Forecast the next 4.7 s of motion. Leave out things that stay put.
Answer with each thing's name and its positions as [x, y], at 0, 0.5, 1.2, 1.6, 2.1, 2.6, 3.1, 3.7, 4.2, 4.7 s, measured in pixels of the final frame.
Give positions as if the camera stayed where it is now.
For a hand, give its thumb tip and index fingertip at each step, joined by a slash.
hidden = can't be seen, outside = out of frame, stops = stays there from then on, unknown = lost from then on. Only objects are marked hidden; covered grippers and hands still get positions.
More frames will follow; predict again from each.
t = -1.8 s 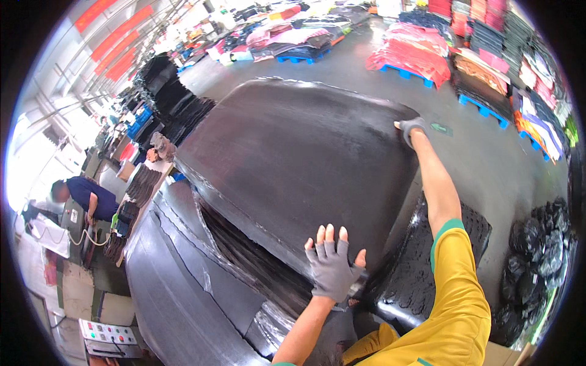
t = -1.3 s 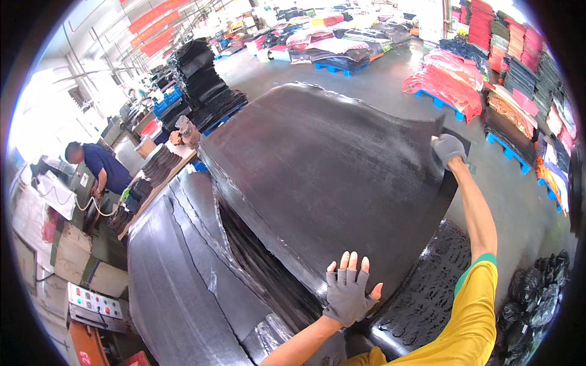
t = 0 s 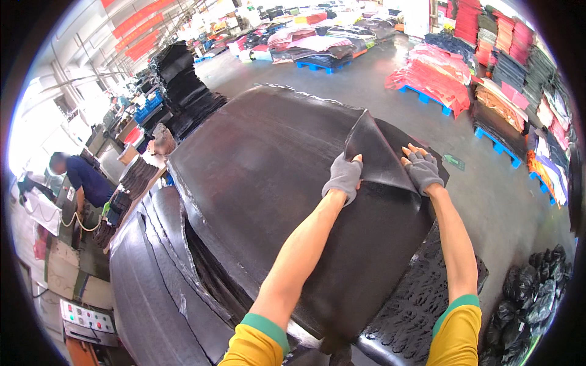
large glossy black sheet: [284, 192] [273, 201] [270, 211] [231, 245] outside [180, 350] [175, 347] [176, 358] hidden hidden
left hand: [360, 156]/[358, 162] [226, 238]/[226, 235] [234, 271]/[234, 270] [183, 318]/[185, 314] outside outside outside outside unknown
right hand: [403, 161]/[405, 150] [403, 159]/[405, 148] [378, 267]/[378, 207] [346, 301]/[351, 249] outside outside [228, 287]/[246, 260] [220, 274]/[234, 257] outside/[156, 365] unknown

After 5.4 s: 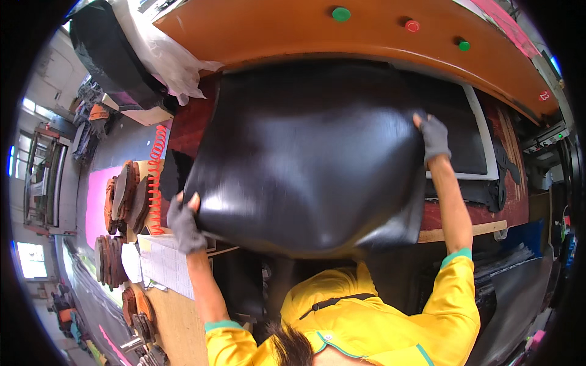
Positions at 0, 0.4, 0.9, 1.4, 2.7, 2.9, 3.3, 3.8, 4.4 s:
large glossy black sheet: [311, 156] [303, 149] [298, 144] [308, 122] [270, 117] stops
stack of black cut pieces: [175, 174] [175, 174] [175, 174] [175, 174] [175, 173] [171, 174] [165, 181] [163, 212] [167, 283]
left hand: [194, 194]/[190, 187] [222, 194]/[202, 191] [219, 160]/[213, 160] [219, 165]/[221, 169] [185, 179]/[196, 188] [191, 179]/[195, 185] [187, 192]/[170, 192] [198, 227]/[166, 212] [189, 289]/[182, 276]
right hand: [411, 113]/[421, 111] [434, 167]/[447, 160] [431, 153]/[437, 157] [429, 158]/[441, 155] [192, 180]/[211, 167] [196, 178]/[210, 168] [198, 196]/[212, 182] [194, 182]/[196, 170] [189, 196]/[191, 197]

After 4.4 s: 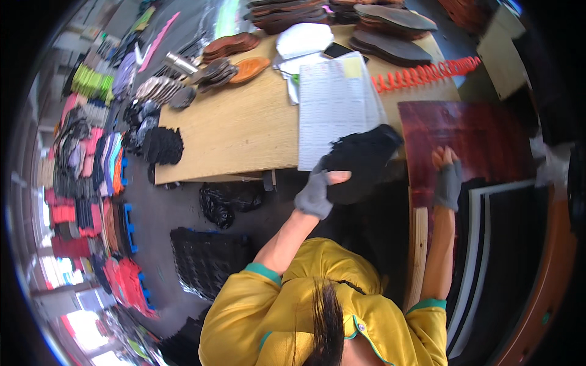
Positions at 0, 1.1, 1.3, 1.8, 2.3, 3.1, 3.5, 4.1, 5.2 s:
large glossy black sheet: [513, 261] [513, 261] [513, 261] [499, 293] [508, 274] [499, 291] [505, 291] [511, 262] [510, 265]
stack of black cut pieces: [359, 163] [199, 133] hidden hidden hidden hidden [198, 128] stops
blue cutting die marked 240: hidden hidden hidden hidden [488, 319] [452, 365] [475, 330] [476, 315] [488, 221]
left hand: [342, 177]/[346, 150] [193, 137]/[199, 141] [230, 114]/[219, 108] [462, 294]/[486, 283] [496, 295]/[495, 288] [468, 308]/[478, 304] [469, 293]/[479, 292] [472, 217]/[483, 207] [476, 215]/[489, 203]
right hand: [446, 150]/[441, 146] [360, 204]/[368, 201] [386, 240]/[393, 238] [437, 351]/[442, 353] [477, 331]/[489, 342] [447, 363]/outside [461, 345]/[496, 338] [468, 328]/[499, 310] [473, 231]/[491, 236]

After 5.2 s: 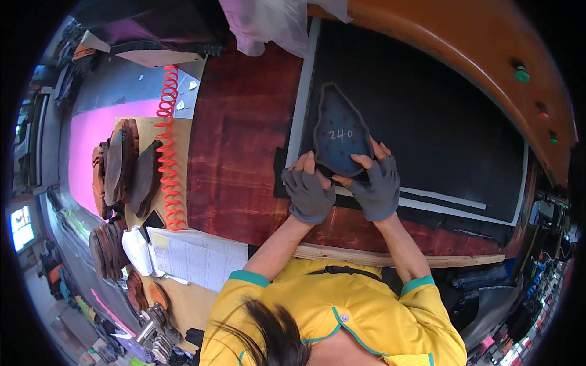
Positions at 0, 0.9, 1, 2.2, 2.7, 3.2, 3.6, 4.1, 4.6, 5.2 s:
large glossy black sheet: [412, 124] [431, 79] [434, 76] [421, 71] [417, 114] [417, 114] [417, 114] [420, 82] [419, 74] [418, 65]
blue cutting die marked 240: [342, 134] [344, 46] [344, 46] [344, 46] [325, 87] [388, 126] [390, 119] [395, 58] hidden hidden
dark red sliding board with wooden handle: [353, 224] [383, 150] [395, 143] [402, 131] [386, 214] [386, 214] [386, 214] [435, 151] [432, 119] [431, 130]
left hand: [320, 172]/[309, 151] [339, 103]/[330, 84] [361, 138]/[356, 117] [375, 151]/[372, 147] [309, 114]/[302, 100] [316, 150]/[315, 132] [347, 150]/[349, 134] [366, 101]/[364, 84] [378, 125]/[376, 117] [380, 139]/[374, 137]
right hand: [341, 176]/[356, 155] [386, 101]/[435, 86] [410, 103]/[461, 94] [397, 155]/[404, 161] [323, 115]/[344, 63] [382, 159]/[409, 106] [383, 158]/[412, 131] [459, 56]/[519, 73] [400, 146]/[413, 134] [404, 145]/[410, 150]

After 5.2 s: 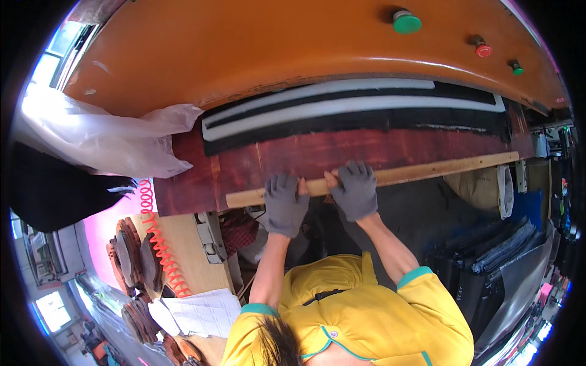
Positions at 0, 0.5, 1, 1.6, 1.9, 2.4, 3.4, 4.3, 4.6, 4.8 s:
large glossy black sheet: [316, 86] [340, 127] [317, 151] [323, 121] [329, 96] [331, 105] [334, 122] [333, 147] [334, 130] [333, 116]
blue cutting die marked 240: hidden [270, 136] [336, 155] [331, 116] [331, 84] [331, 84] [331, 84] [383, 155] [373, 127] [369, 104]
dark red sliding board with wooden handle: [348, 151] [333, 223] [332, 253] [341, 215] [354, 173] [358, 142] [362, 215] [363, 247] [367, 226] [374, 206]
left hand: [302, 182]/[296, 183] [255, 176]/[248, 160] [277, 207]/[270, 191] [299, 165]/[294, 151] [312, 159]/[303, 143] [330, 171]/[323, 166] [309, 170]/[298, 154] [345, 207]/[342, 191] [339, 181]/[335, 168] [335, 153]/[327, 136]
right hand: [329, 177]/[339, 179] [276, 167]/[276, 119] [336, 189]/[349, 132] [330, 151]/[363, 107] [348, 48]/[432, 17] [348, 177]/[355, 164] [331, 160]/[351, 112] [377, 190]/[404, 151] [373, 167]/[396, 130] [366, 135]/[398, 99]

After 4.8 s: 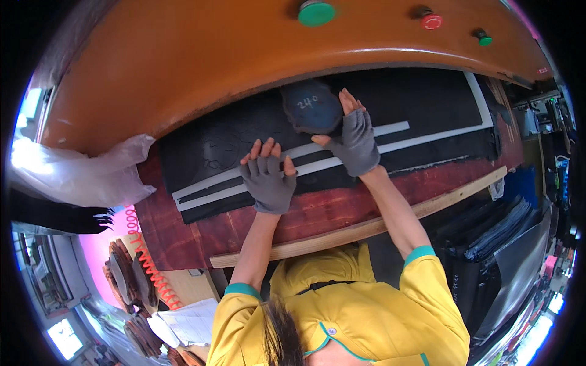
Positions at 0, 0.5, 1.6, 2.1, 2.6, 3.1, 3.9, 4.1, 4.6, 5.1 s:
large glossy black sheet: [279, 124] [328, 80] [279, 107] [293, 144] [295, 157] [290, 119] [277, 99] [274, 94] [267, 82] [277, 123]
blue cutting die marked 240: [311, 106] hidden [303, 94] [323, 144] [378, 149] [354, 96] hidden hidden hidden [362, 99]
dark red sliding board with wooden handle: [330, 210] [336, 152] [333, 185] [341, 242] [351, 249] [353, 199] [354, 124] [346, 126] [318, 140] [339, 214]
left hand: [286, 160]/[276, 144] [328, 46]/[306, 9] [306, 211]/[301, 211] [303, 203]/[288, 181] [336, 211]/[334, 191] [315, 146]/[312, 132] [317, 142]/[296, 117] [317, 158]/[304, 139] [322, 163]/[312, 155] [340, 194]/[330, 176]
right hand: [317, 138]/[344, 95] [327, 171]/[334, 164] [334, 202]/[343, 199] [330, 183]/[330, 123] [379, 184]/[401, 137] [359, 125]/[383, 84] [337, 138]/[348, 138] [338, 138]/[348, 139] [345, 144]/[354, 145] [370, 187]/[385, 169]

